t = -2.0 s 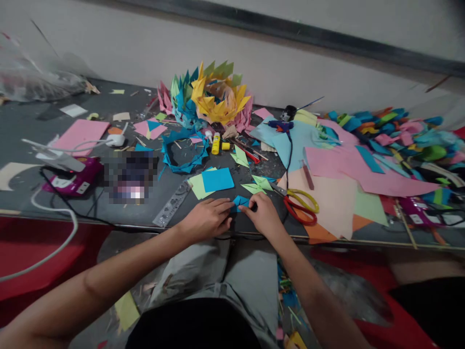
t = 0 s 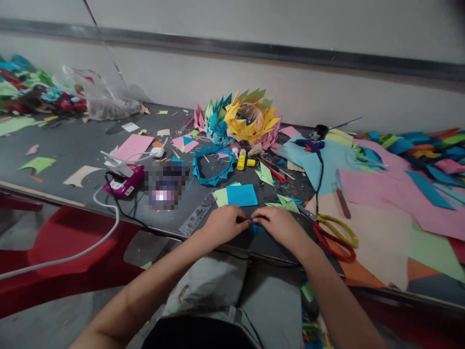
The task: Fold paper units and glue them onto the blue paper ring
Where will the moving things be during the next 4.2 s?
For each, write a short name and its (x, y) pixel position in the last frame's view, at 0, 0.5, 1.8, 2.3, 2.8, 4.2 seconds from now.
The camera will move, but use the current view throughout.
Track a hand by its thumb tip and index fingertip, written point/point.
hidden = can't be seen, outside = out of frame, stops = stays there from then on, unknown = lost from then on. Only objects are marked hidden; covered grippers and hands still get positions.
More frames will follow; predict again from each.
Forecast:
left hand: (248, 222)/(247, 223) (243, 221)/(246, 222) (245, 230)/(246, 223) (254, 232)/(246, 228) (250, 227)/(254, 226) (251, 231)/(249, 231)
right hand: (255, 217)/(250, 220) (258, 219)/(247, 221) (268, 218)/(256, 218) (263, 234)/(259, 231) (262, 231)/(260, 230) (259, 222)/(262, 226)

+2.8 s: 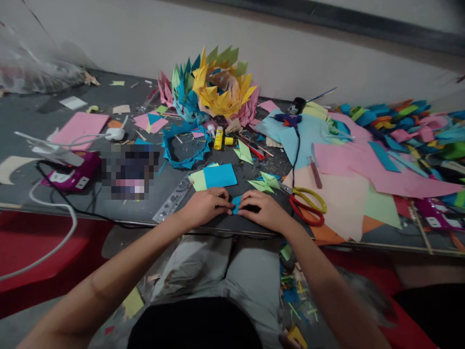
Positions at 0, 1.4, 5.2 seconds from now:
folded blue paper unit: (237, 204) (238, 203) (236, 194)
right hand: (240, 212)/(239, 211) (237, 204)/(240, 207) (275, 262)/(267, 263)

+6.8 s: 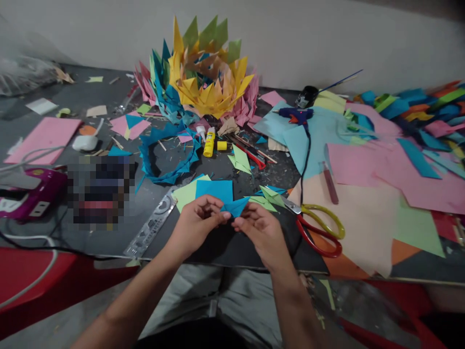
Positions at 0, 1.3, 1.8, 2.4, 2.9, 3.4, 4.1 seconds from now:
folded blue paper unit: (235, 207) (263, 190) (259, 175) stops
blue paper square: (214, 192) (215, 194) (218, 195) (222, 232) (226, 228) (226, 227) (222, 225)
left hand: (230, 214)/(223, 208) (215, 211)/(217, 193) (213, 209)/(213, 196) (216, 252)/(222, 247) (214, 226)/(216, 230) (214, 222)/(216, 227) (209, 237)/(216, 225)
right hand: (239, 215)/(240, 207) (262, 204)/(281, 190) unknown

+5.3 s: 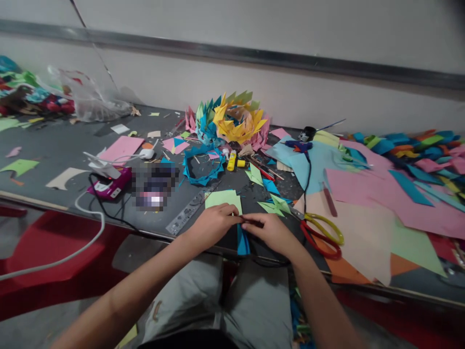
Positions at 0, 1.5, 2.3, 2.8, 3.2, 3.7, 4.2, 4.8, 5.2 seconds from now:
blue paper square: (243, 238) (246, 233) (247, 240) (250, 241) (251, 242) (251, 246) (248, 248) (244, 251) (246, 241)
left hand: (234, 221)/(242, 222) (236, 221)/(232, 225) (242, 231)/(246, 226) (245, 236)/(249, 232) (246, 237)/(248, 232) (246, 235)/(249, 232) (250, 266)/(250, 235) (253, 276)/(251, 231) (248, 278)/(246, 232)
right hand: (241, 225)/(236, 220) (253, 217)/(253, 223) (257, 231)/(247, 227) (260, 236)/(249, 231) (259, 237)/(250, 231) (255, 237)/(248, 233) (224, 221)/(215, 213) (244, 226)/(234, 217) (257, 237)/(247, 228)

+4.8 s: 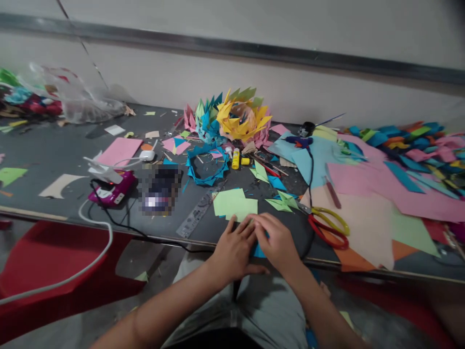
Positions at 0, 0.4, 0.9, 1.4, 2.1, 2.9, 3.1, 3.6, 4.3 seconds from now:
blue paper square: (259, 248) (259, 239) (264, 239) (269, 224) (262, 224) (261, 226) (261, 227) (261, 227) (261, 232)
left hand: (270, 273)/(263, 228) (266, 275)/(259, 230) (248, 224)/(245, 207) (261, 226)/(264, 211) (254, 212)/(249, 216) (258, 220)/(257, 219) (258, 221)/(256, 221) (256, 222)/(255, 222) (267, 261)/(261, 220)
right hand: (258, 224)/(246, 216) (271, 234)/(259, 225) (261, 237)/(258, 232) (272, 225)/(280, 208) (267, 214)/(266, 215) (267, 221)/(259, 217) (267, 221)/(259, 218) (265, 222)/(259, 219) (262, 219)/(257, 218)

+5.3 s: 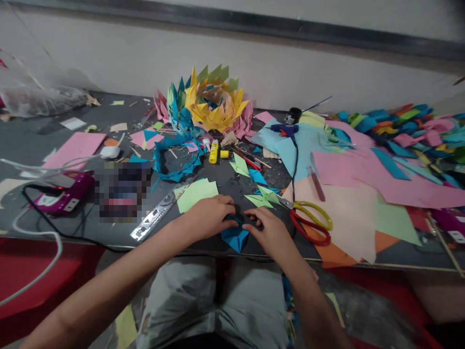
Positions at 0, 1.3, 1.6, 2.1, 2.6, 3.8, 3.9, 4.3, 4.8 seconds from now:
blue paper square: (235, 236) (241, 234) (240, 235) (238, 235) (241, 233) (240, 228) (241, 228) (241, 226) (237, 226)
left hand: (234, 221)/(233, 218) (227, 224)/(229, 222) (225, 227)/(228, 229) (223, 235)/(227, 230) (222, 237)/(226, 231) (235, 217)/(235, 219) (234, 217)/(235, 219) (230, 221)/(236, 217) (222, 222)/(239, 214)
right hand: (245, 222)/(242, 216) (236, 222)/(233, 221) (239, 225)/(236, 230) (240, 229)/(235, 229) (252, 226)/(241, 213) (244, 219)/(241, 215) (243, 220)/(242, 218) (245, 215)/(239, 213) (242, 215)/(242, 214)

